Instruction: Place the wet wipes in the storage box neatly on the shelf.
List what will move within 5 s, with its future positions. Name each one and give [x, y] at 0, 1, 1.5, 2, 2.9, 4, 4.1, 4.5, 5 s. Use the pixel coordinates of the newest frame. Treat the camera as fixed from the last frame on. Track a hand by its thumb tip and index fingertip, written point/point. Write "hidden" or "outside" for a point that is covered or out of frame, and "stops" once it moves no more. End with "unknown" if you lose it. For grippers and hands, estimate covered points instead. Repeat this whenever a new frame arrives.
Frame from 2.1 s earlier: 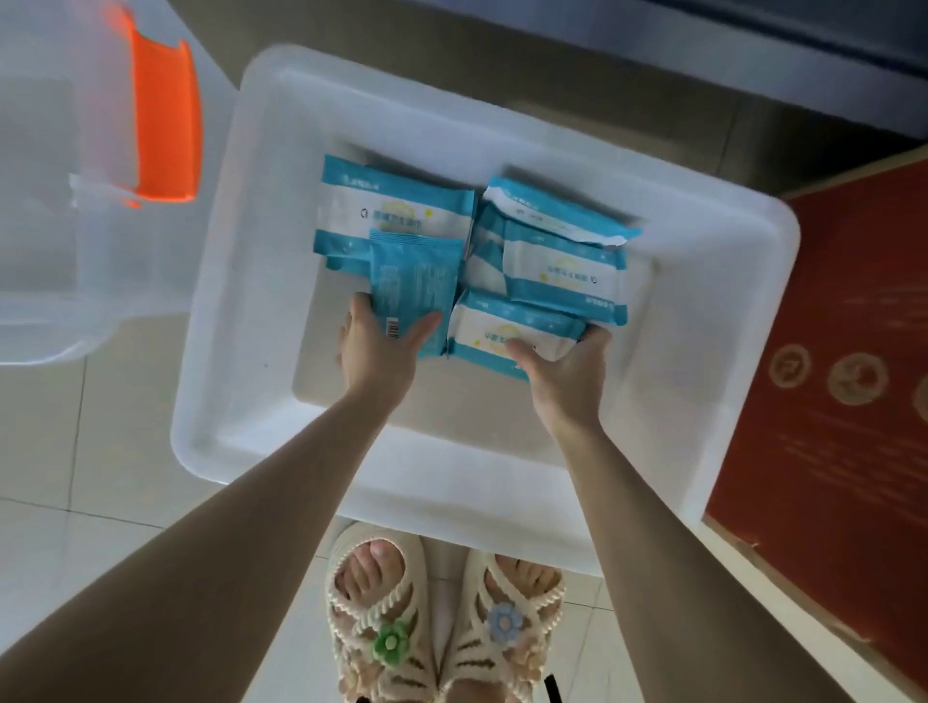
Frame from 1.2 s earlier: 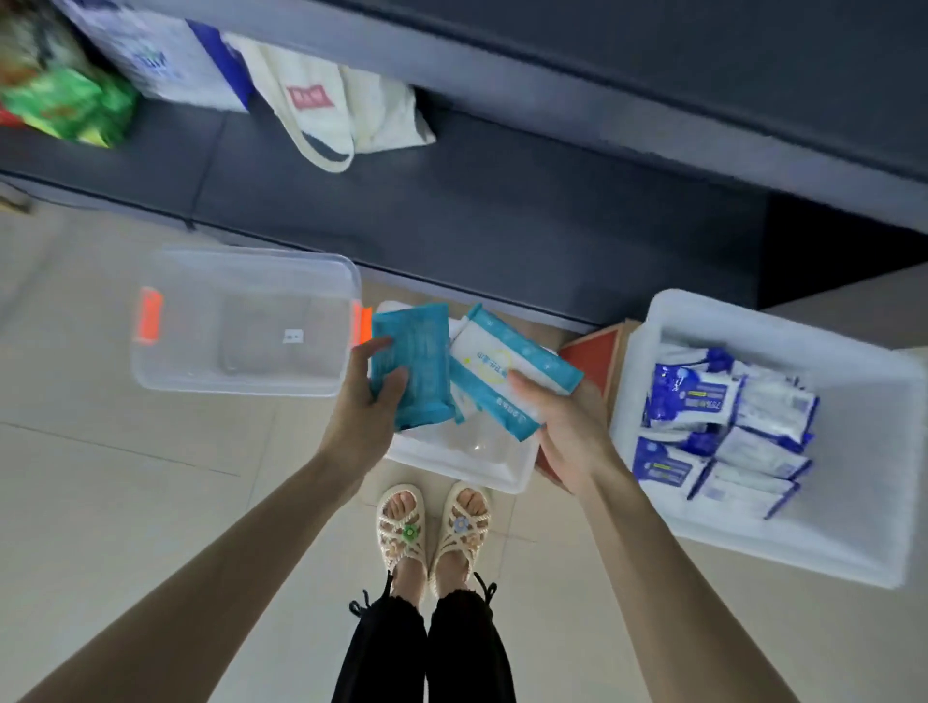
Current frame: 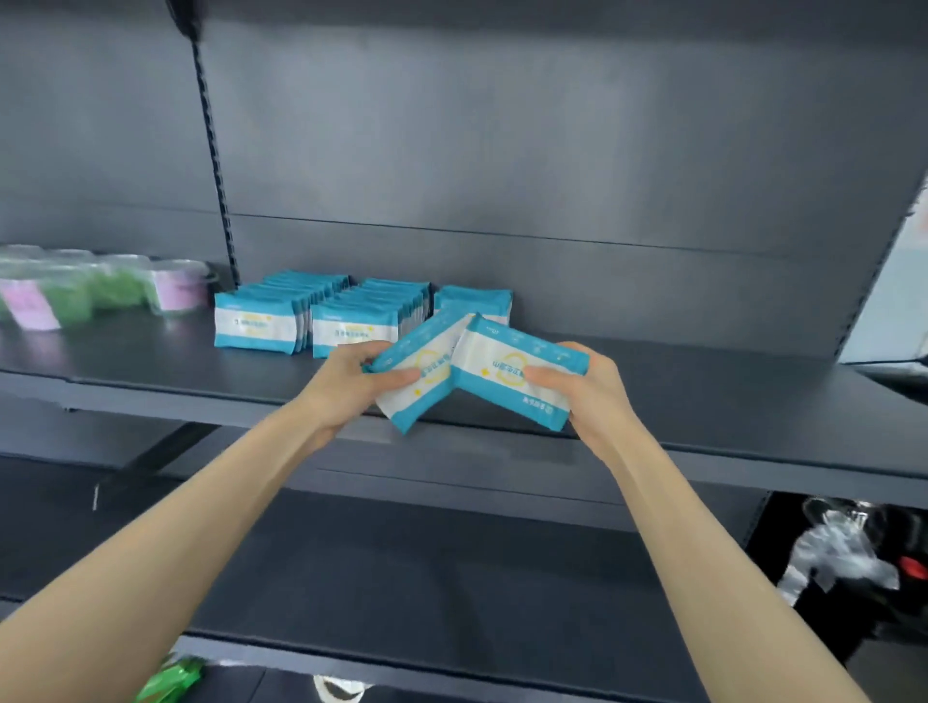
teal and white wet wipes pack: [420, 370] [444, 260] [447, 310] [444, 321] hidden hidden hidden hidden hidden
teal and white wet wipes pack: [516, 373] [503, 304] [494, 307] [487, 319] [459, 327] [447, 327] [445, 327] [459, 327] [462, 327]
left hand: [420, 373]/[421, 365] [443, 276]/[444, 268] [438, 297]/[443, 274] [443, 306]/[446, 292] [448, 311]/[446, 297] [440, 322]/[450, 295] [440, 321]/[449, 295] [456, 321]/[455, 298] [447, 329]/[455, 288]
right hand: [521, 373]/[533, 356] [505, 303]/[515, 300] [502, 307]/[514, 301] [497, 315]/[509, 308] [473, 333]/[485, 292] [469, 320]/[472, 301] [469, 325]/[473, 297] [488, 329]/[490, 305] [479, 341]/[483, 289]

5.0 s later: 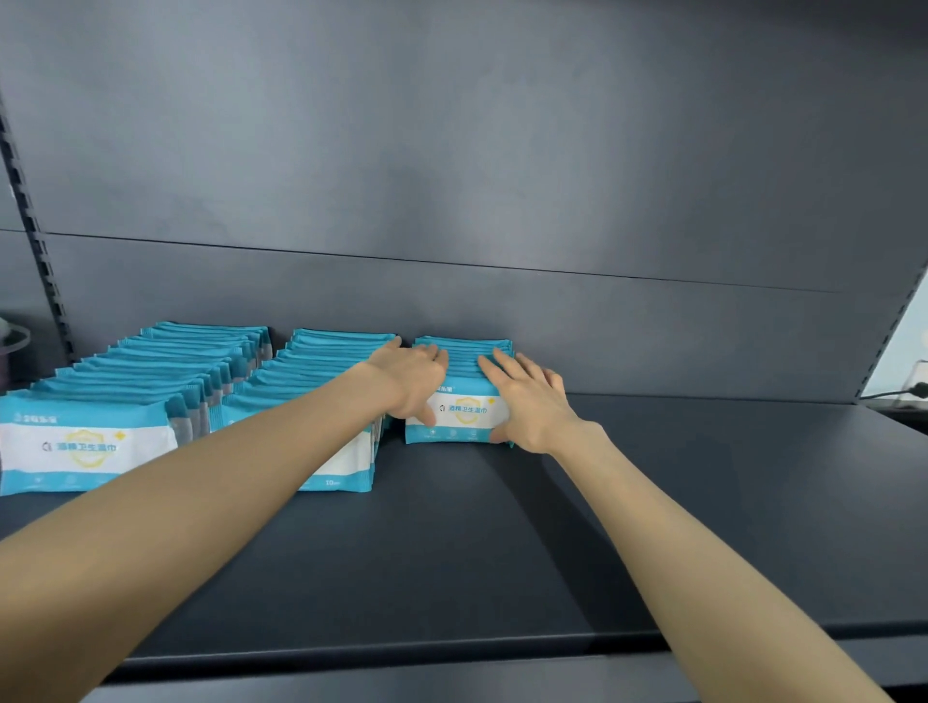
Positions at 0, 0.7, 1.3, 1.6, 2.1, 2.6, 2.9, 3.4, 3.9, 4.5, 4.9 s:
left hand: [437, 415]/[440, 348] [437, 400]/[442, 347] [609, 629]/[558, 496] outside outside outside outside outside outside outside outside
right hand: [485, 430]/[483, 351] [490, 427]/[487, 347] [734, 579]/[720, 470] outside outside outside outside outside outside outside outside

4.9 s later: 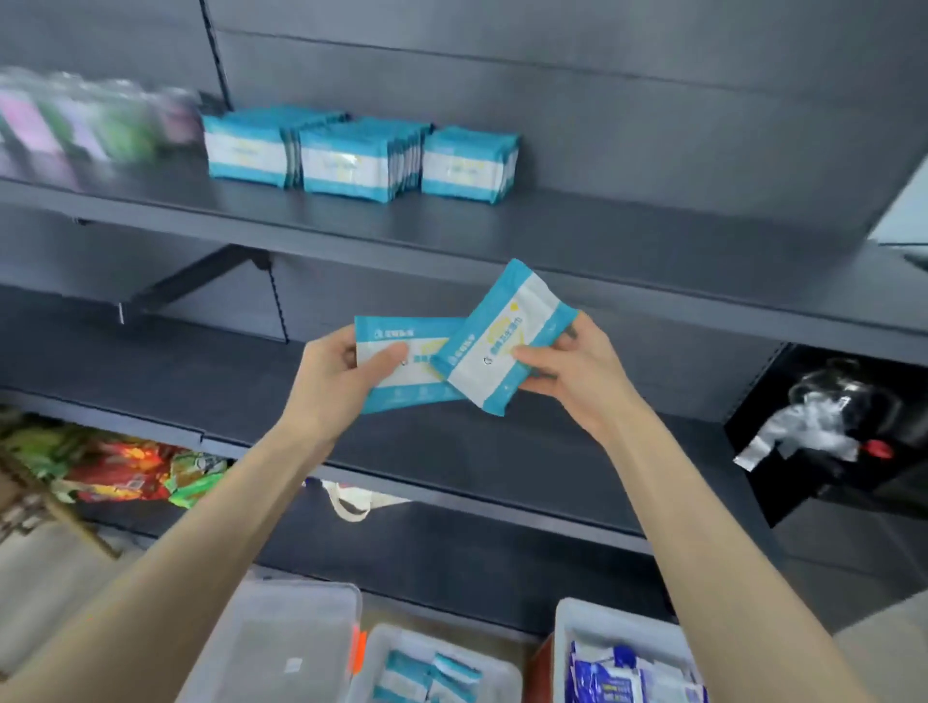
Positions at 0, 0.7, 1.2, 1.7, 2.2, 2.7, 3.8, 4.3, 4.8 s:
teal and white wet wipes pack: [410, 362] [385, 119] [425, 146] [421, 152] hidden hidden hidden hidden hidden
teal and white wet wipes pack: [503, 336] [452, 153] [474, 161] [468, 157] [448, 162] [459, 167] stops
left hand: [403, 347]/[406, 338] [390, 116]/[379, 103] [437, 137]/[434, 129] [430, 128]/[443, 121] [441, 156]/[444, 126] [446, 164]/[454, 125] [441, 168]/[437, 109] [421, 507]/[420, 462] [399, 656]/[396, 627]
right hand: [512, 355]/[528, 312] [462, 159]/[484, 151] [484, 166]/[497, 158] [479, 167]/[493, 158] [463, 178]/[495, 108] [474, 174]/[482, 125] [495, 178]/[511, 125] [490, 496]/[498, 465] [452, 658]/[460, 636]

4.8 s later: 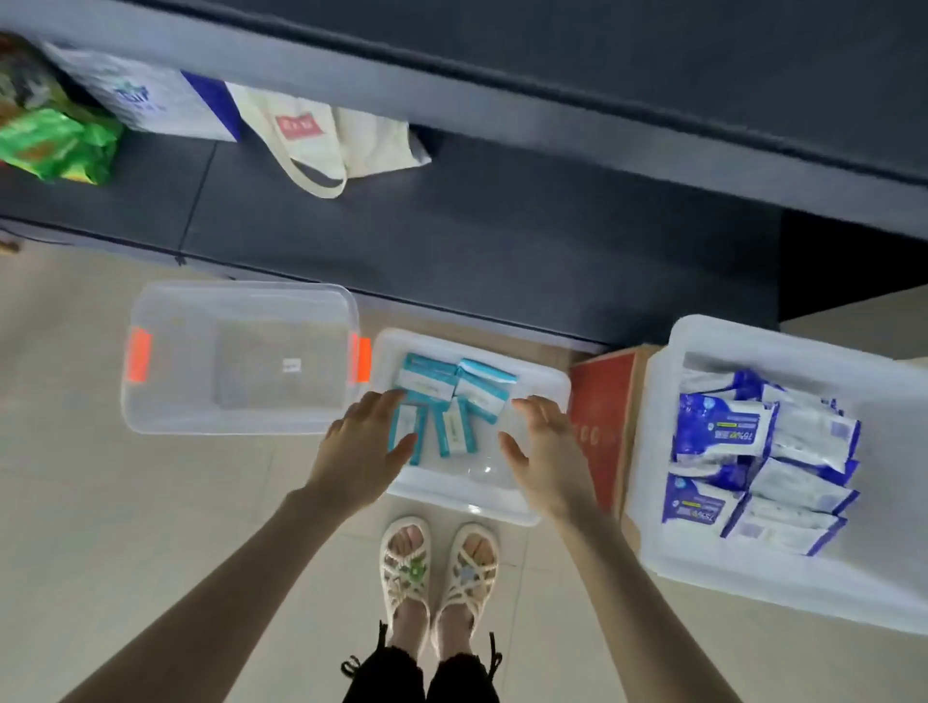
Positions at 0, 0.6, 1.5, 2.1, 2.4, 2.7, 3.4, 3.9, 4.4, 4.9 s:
teal and white wet wipes pack: [454, 428] [451, 424] [484, 440] hidden hidden hidden hidden hidden hidden hidden
left hand: [412, 427]/[403, 383] [415, 436]/[391, 423] [391, 456]/[387, 438] unknown
right hand: [502, 429]/[513, 393] [441, 431]/[461, 419] [488, 435]/[493, 426] unknown

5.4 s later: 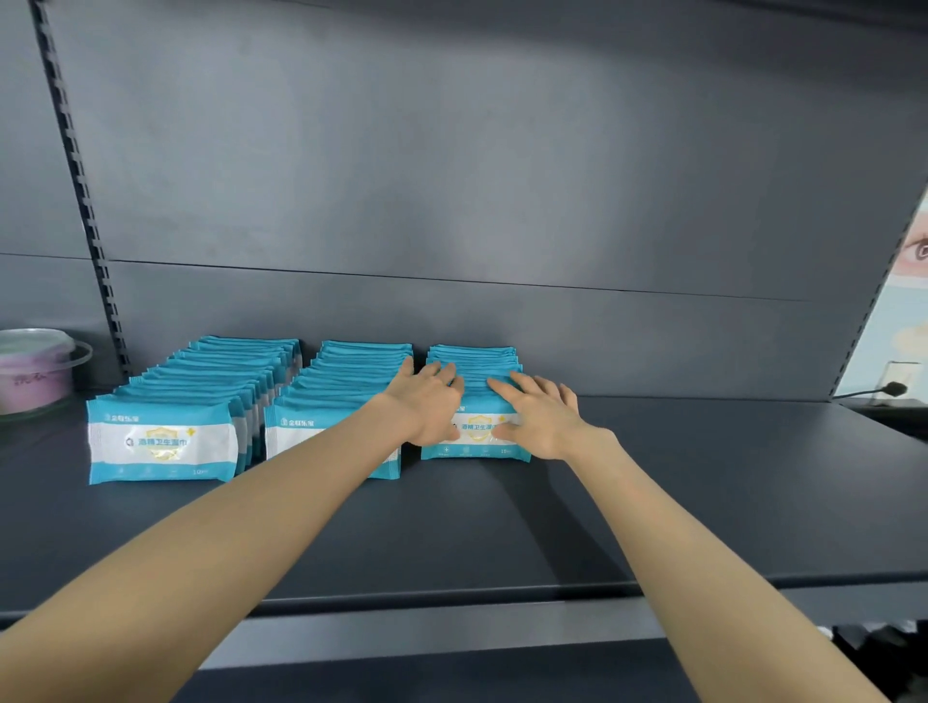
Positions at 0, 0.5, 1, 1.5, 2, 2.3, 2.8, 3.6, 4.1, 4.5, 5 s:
teal and white wet wipes pack: outside outside outside outside outside outside outside outside outside [456, 658] [401, 437]
teal and white wet wipes pack: outside outside outside outside outside outside outside outside outside [611, 617] [516, 452]
left hand: [460, 425]/[459, 369] [492, 383]/[492, 324] outside/[628, 670] outside outside outside outside outside outside [485, 699]/[444, 618] [389, 431]/[373, 405]
right hand: [496, 420]/[492, 370] [547, 388]/[550, 327] outside/[744, 611] outside outside outside outside outside outside [639, 597]/[638, 535] [554, 447]/[559, 428]

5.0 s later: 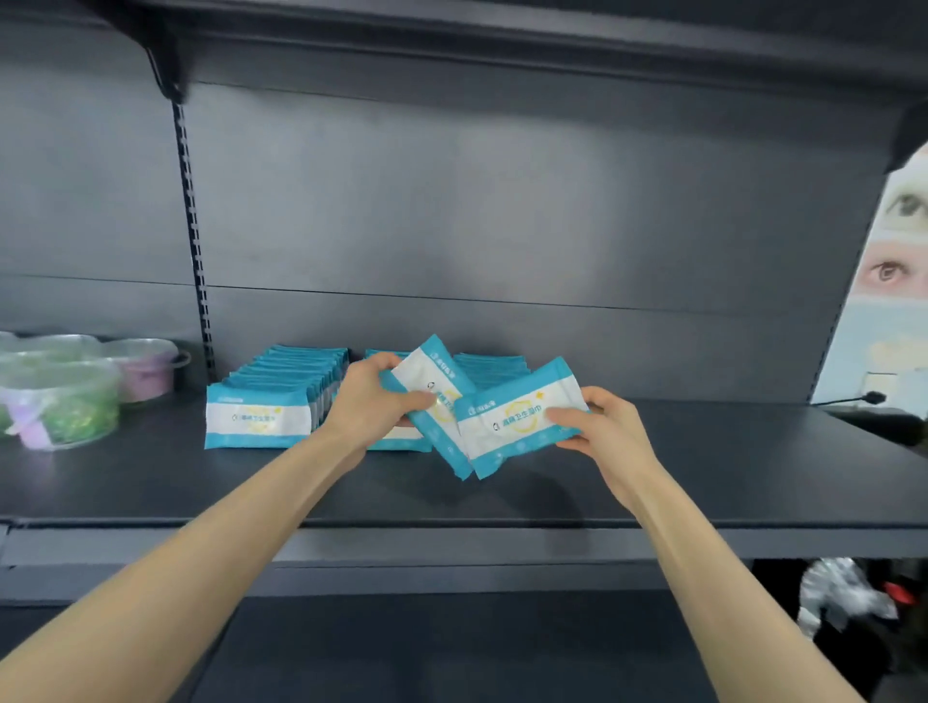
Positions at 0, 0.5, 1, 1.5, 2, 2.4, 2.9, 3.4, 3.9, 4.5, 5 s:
teal and white wet wipes pack: [439, 403] [478, 401] [476, 423] hidden hidden hidden hidden hidden hidden hidden hidden
teal and white wet wipes pack: [521, 416] [553, 419] [540, 424] [492, 425] [493, 423] [496, 424] [495, 422] [499, 423] [499, 423] [499, 423] hidden
left hand: [432, 397]/[421, 380] [482, 391]/[480, 382] [470, 398]/[475, 375] [483, 431]/[477, 378] [485, 430]/[485, 368] [484, 430]/[496, 370] [473, 426]/[489, 369] [470, 411]/[477, 377] [530, 408]/[522, 353] outside outside
right hand: [547, 411]/[552, 400] [576, 419]/[584, 400] [558, 424]/[569, 408] [511, 426]/[535, 363] [512, 432]/[512, 376] [517, 434]/[516, 377] [518, 431]/[513, 377] [521, 431]/[518, 376] [586, 411]/[588, 362] outside outside

